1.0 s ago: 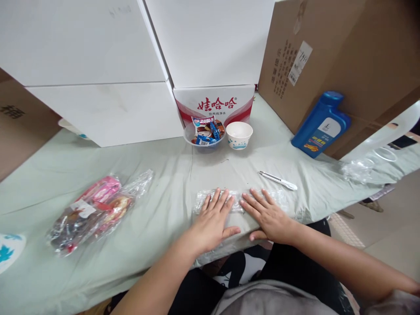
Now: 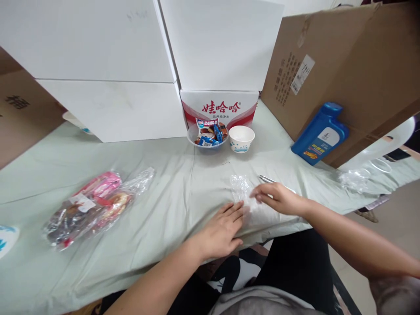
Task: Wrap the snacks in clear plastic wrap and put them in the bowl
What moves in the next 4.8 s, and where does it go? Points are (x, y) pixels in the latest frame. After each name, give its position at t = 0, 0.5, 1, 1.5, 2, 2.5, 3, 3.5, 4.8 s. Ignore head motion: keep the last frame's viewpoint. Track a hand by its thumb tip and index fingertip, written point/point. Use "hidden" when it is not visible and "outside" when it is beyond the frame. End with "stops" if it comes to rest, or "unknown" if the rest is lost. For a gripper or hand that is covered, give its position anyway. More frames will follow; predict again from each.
clear plastic wrap sheet: (247, 199) (243, 197) (242, 195) (241, 196) (239, 198) (240, 197) (239, 199) (236, 199) hidden
left hand: (244, 243)/(253, 219) (244, 240)/(249, 213) (244, 240)/(249, 212) (244, 239)/(249, 211) (244, 226)/(244, 211) (236, 215)/(237, 217) (238, 215)/(235, 190) (235, 215)/(240, 208) (226, 205)/(226, 197)
right hand: (258, 197)/(251, 200) (234, 179)/(232, 180) (235, 174)/(232, 175) (236, 183)/(233, 183) (236, 190)/(228, 181) (239, 192)/(235, 187) (244, 201)/(242, 204) (236, 193)/(237, 188) (236, 142)/(236, 142)

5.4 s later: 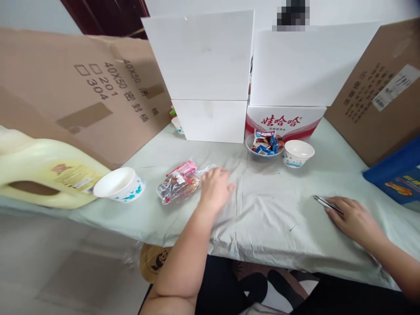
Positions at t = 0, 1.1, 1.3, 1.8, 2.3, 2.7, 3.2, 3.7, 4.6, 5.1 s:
clear plastic wrap sheet: (173, 186) (243, 185) (264, 201) (272, 206) (274, 206) (278, 208) (281, 201) (285, 200) (285, 223) (285, 227)
brown and red snack packet: (171, 187) (240, 185) (263, 200) (271, 205) (271, 206) (279, 209) (279, 202) (285, 205) stops
white pen-shaped cutter: (333, 208) (333, 208) (333, 208) (315, 211) (315, 210) (343, 217) stops
left hand: (232, 185)/(229, 176) (230, 173)/(232, 171) (253, 186)/(254, 179) (258, 214)/(260, 197) (261, 213)/(263, 198) (265, 213)/(272, 197) (249, 201)/(256, 192) (232, 189)/(230, 192) (247, 240)/(252, 249) (260, 223)/(263, 209)
right hand: (327, 206)/(324, 202) (329, 209)/(325, 203) (329, 209)/(325, 203) (310, 212)/(306, 202) (315, 211)/(308, 205) (278, 223)/(279, 201) (312, 203)/(314, 206) (335, 206)/(333, 202) (301, 254)/(295, 254) (308, 224)/(304, 209)

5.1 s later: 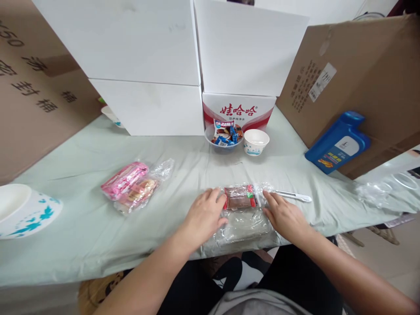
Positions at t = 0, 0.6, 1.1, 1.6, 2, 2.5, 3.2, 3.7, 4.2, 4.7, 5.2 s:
clear plastic wrap sheet: (240, 218) (241, 207) (240, 208) (240, 208) (240, 208) (240, 208) (240, 208) (241, 195) (250, 185) (247, 197) (247, 196)
brown and red snack packet: (240, 198) (240, 198) (237, 198) (238, 198) (253, 189) (218, 124) (222, 129) stops
left hand: (224, 216)/(226, 202) (209, 182)/(211, 175) (236, 214)/(238, 186) (233, 218)/(228, 178) (234, 228)/(230, 185) (232, 230)/(230, 190) unknown
right hand: (266, 206)/(262, 193) (259, 173)/(254, 171) (249, 195)/(243, 180) (250, 209)/(242, 186) (254, 195)/(244, 182) (222, 128)/(217, 121) (244, 187)/(239, 183) (268, 221)/(266, 219) (272, 210)/(270, 209) (266, 193)/(262, 187) (271, 186)/(268, 184)

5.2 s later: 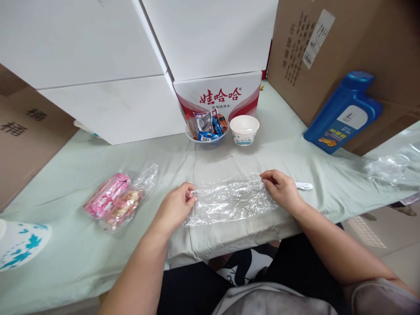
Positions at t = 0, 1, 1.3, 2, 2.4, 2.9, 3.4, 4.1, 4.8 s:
clear plastic wrap sheet: (230, 201) (231, 201) (230, 200) (226, 198) (227, 203) (227, 201) (227, 202) (220, 204) (213, 201)
left hand: (194, 197)/(193, 193) (194, 198)/(190, 200) (194, 198)/(191, 197) (191, 193)/(189, 196) (192, 196)/(189, 204) (191, 195)/(190, 200) (192, 196)/(190, 202) (202, 213)/(204, 204) (178, 203)/(179, 195)
right hand: (264, 180)/(261, 178) (265, 180)/(267, 180) (264, 177)/(262, 176) (260, 176)/(261, 177) (262, 179)/(264, 180) (259, 179)/(259, 177) (262, 182)/(254, 179) (241, 207)/(236, 185) (249, 221)/(241, 206)

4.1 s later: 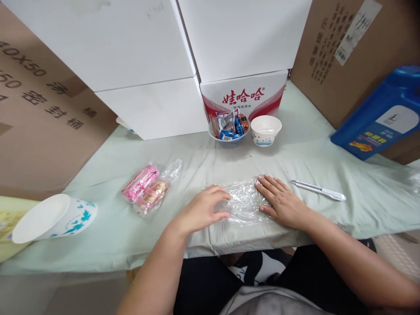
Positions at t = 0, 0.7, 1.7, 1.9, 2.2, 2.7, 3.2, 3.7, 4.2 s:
clear plastic wrap sheet: (241, 201) (236, 198) (236, 200) (236, 199) (238, 199) (240, 199) (237, 198) (243, 194) (245, 193)
left hand: (221, 208)/(224, 200) (200, 197)/(201, 189) (203, 193)/(198, 194) (206, 218)/(208, 197) (203, 213)/(210, 201) (207, 214)/(211, 208) (198, 211)/(196, 210) (207, 215)/(209, 211) (206, 197)/(206, 199)
right hand: (259, 207)/(255, 185) (268, 222)/(260, 206) (266, 217)/(258, 203) (268, 221)/(260, 202) (276, 225)/(265, 198) (275, 224)/(264, 199) (276, 224)/(265, 199) (288, 211)/(285, 214) (286, 202)/(281, 202)

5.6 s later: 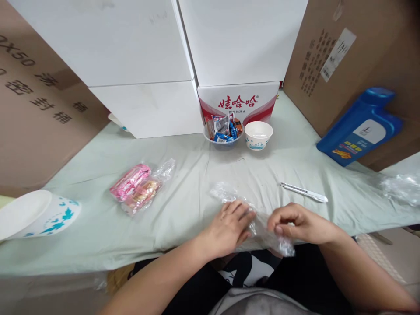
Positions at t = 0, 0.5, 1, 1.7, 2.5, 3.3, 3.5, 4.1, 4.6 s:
clear plastic wrap sheet: (255, 220) (246, 197) (243, 196) (243, 195) (248, 203) (245, 188) (258, 131) hidden hidden
left hand: (250, 232)/(258, 213) (253, 243)/(262, 216) (252, 231)/(253, 221) (240, 206)/(243, 206) (237, 210)/(247, 208) (235, 205)/(237, 207) (237, 209)/(238, 209) (235, 208)/(235, 204) (217, 270)/(224, 256)
right hand: (275, 228)/(268, 226) (250, 186)/(243, 183) (246, 200)/(238, 192) (249, 219)/(245, 217) (248, 193)/(250, 194) (250, 187)/(245, 187) (257, 134)/(254, 132) (238, 128)/(237, 129) (173, 185)/(165, 170)

